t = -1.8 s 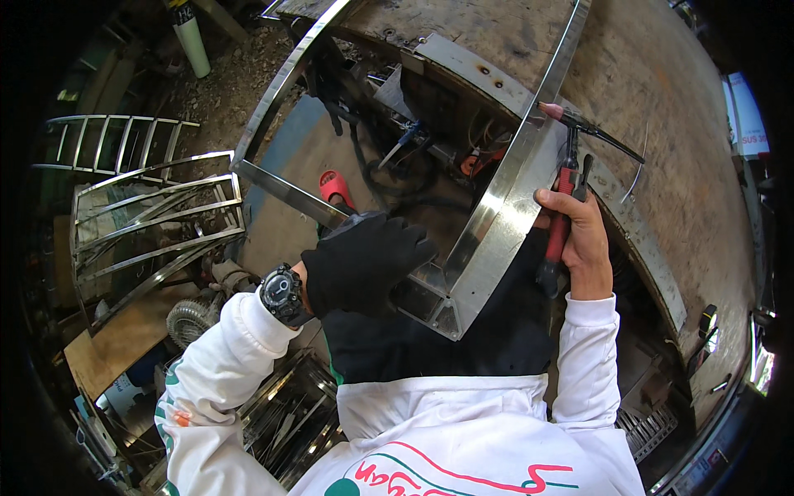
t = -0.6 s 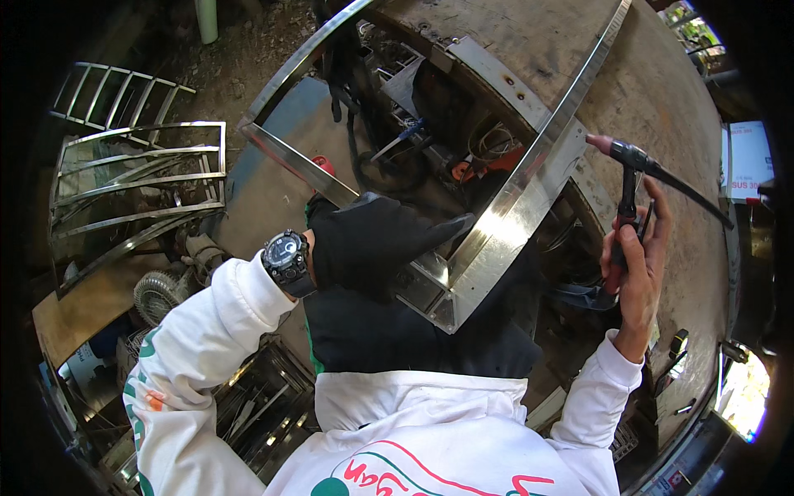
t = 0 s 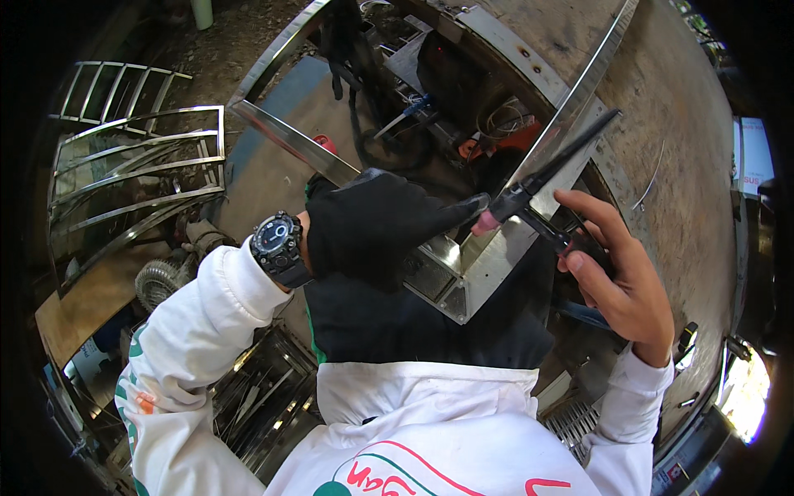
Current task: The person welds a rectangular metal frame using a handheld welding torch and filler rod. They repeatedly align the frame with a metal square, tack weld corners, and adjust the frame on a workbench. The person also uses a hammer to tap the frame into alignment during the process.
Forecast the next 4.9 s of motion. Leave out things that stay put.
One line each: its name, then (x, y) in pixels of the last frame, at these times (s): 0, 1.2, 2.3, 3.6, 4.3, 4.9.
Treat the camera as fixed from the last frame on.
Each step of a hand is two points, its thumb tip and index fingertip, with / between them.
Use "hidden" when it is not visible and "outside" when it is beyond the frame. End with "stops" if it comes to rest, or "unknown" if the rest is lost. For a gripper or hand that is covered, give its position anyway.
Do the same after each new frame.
rectangular steel tube frame: (536, 159) (538, 154) (520, 177) (432, 221) (471, 243) (447, 228)
red and black welding torch: (552, 233) (529, 230) (571, 204) (675, 445) (709, 245) (682, 253)
L-shaped metal square: (493, 267) (486, 275) (493, 260) outside (687, 197) (676, 200)
left hand: (398, 271)/(474, 207) (399, 273)/(449, 222) (392, 267)/(471, 196) (541, 425)/(591, 344) (407, 258)/(423, 199) (310, 153)/(297, 132)
right hand: (576, 262)/(563, 199) (558, 253)/(524, 194) (538, 218)/(551, 213) unknown

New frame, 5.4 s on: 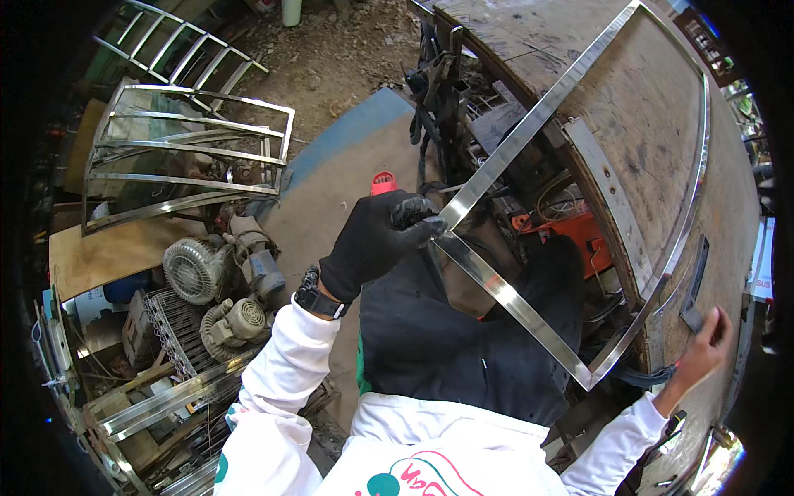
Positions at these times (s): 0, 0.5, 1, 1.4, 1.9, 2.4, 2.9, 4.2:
rectangular steel tube frame: (509, 298) (497, 286) (500, 298) (495, 293) (508, 306) (465, 266) (462, 268) (509, 317)
left hand: (431, 228)/(429, 219) (486, 264)/(498, 245) (496, 262)/(510, 247) (450, 240)/(471, 235) (583, 128)/(574, 80) (573, 113)/(572, 75) (574, 119)/(575, 75) (401, 227)/(405, 208)
right hand: (711, 310)/(713, 306) (488, 331)/(510, 337) (500, 330)/(511, 326) (499, 328)/(518, 334) (460, 297)/(476, 312) (463, 291)/(481, 307) (463, 287)/(484, 296) (680, 356)/(677, 355)

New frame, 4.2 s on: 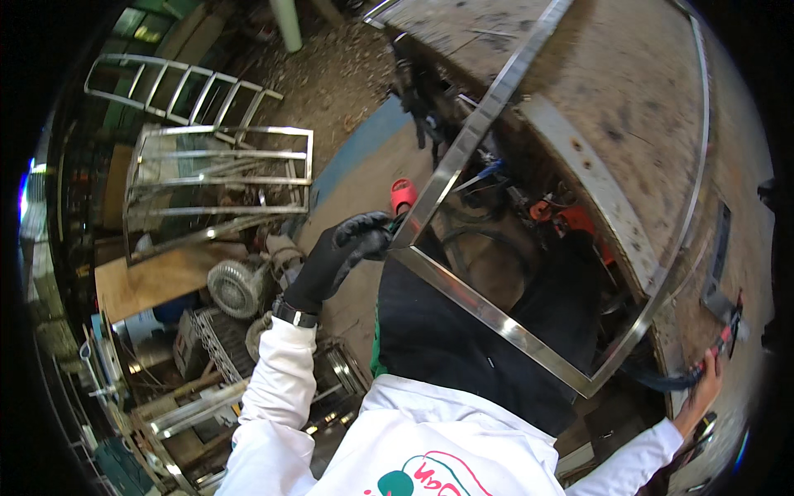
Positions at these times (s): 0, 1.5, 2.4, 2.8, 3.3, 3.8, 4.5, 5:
rectangular steel tube frame: (490, 316) (463, 297) (448, 289) (454, 297) (452, 292) (485, 317) (582, 190) hidden
red and black welding torch: (720, 345) (609, 263) (467, 290) (469, 292) (469, 291) (638, 309) (698, 390) (700, 380)
left hand: (369, 240)/(379, 220) (408, 266)/(413, 258) (415, 273)/(420, 266) (422, 286)/(427, 277) (422, 282)/(425, 271) (453, 312)/(467, 304) (195, 206)/(200, 223) (209, 219)/(199, 189)
right hand: (711, 350)/(710, 348) (609, 269)/(687, 229) (481, 309)/(510, 277) (485, 312)/(509, 278) (482, 307)/(518, 278) (653, 330)/(663, 310) (708, 386)/(702, 382) (711, 377)/(704, 372)

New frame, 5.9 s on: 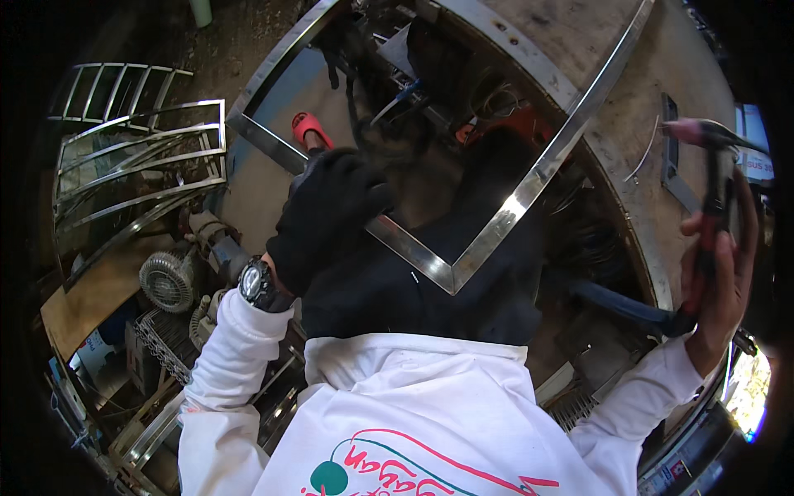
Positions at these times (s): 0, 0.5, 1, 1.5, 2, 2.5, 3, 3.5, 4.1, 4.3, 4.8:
rectangular steel tube frame: (515, 205) (493, 225) stops
red and black welding torch: (713, 223) (562, 169) (494, 193) (494, 201) (494, 201) (493, 200) (492, 200) (493, 201) (649, 169) (694, 272) (665, 316)
thin filler rod: (648, 150) (648, 150) (648, 150) (648, 150) (648, 150) (648, 150) (648, 150) (648, 150) (648, 150) (648, 150) (653, 125)
left hand: (365, 213)/(378, 201) (392, 254)/(396, 199) (439, 242)/(422, 188) (438, 250)/(429, 176) (439, 239)/(430, 178) (436, 250)/(426, 180) (435, 252)/(425, 182) (433, 250)/(423, 180) (439, 161)/(440, 98) (552, 132)/(560, 91) (629, 162)/(625, 154)
right hand: (726, 232)/(734, 181) (586, 182)/(563, 121) (519, 187)/(485, 167) (518, 193)/(487, 175) (513, 194)/(485, 176) (510, 193)/(485, 174) (511, 193)/(488, 176) (508, 193)/(488, 172) (659, 173)/(642, 149) (705, 279)/(696, 259) (673, 325)/(664, 314)

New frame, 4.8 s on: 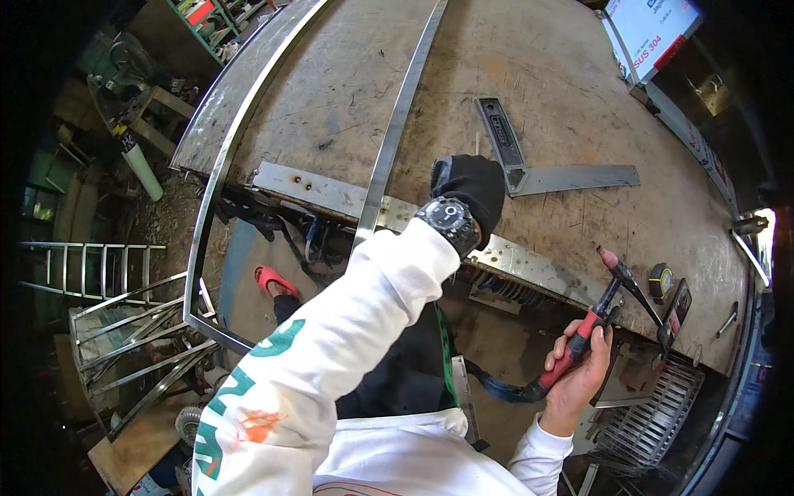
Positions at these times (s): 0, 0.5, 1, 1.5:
red and black welding torch: (591, 322) (585, 320) (533, 303) (407, 303)
thin filler rod: (478, 149) (446, 154) (261, 305) (348, 431)
left hand: (478, 202)/(472, 196) (446, 185)/(441, 192) (283, 354)/(293, 332) (371, 462)/(370, 438)
right hand: (604, 327)/(591, 320) (601, 322)/(589, 313) (548, 302)/(536, 291) (395, 313)/(424, 251)

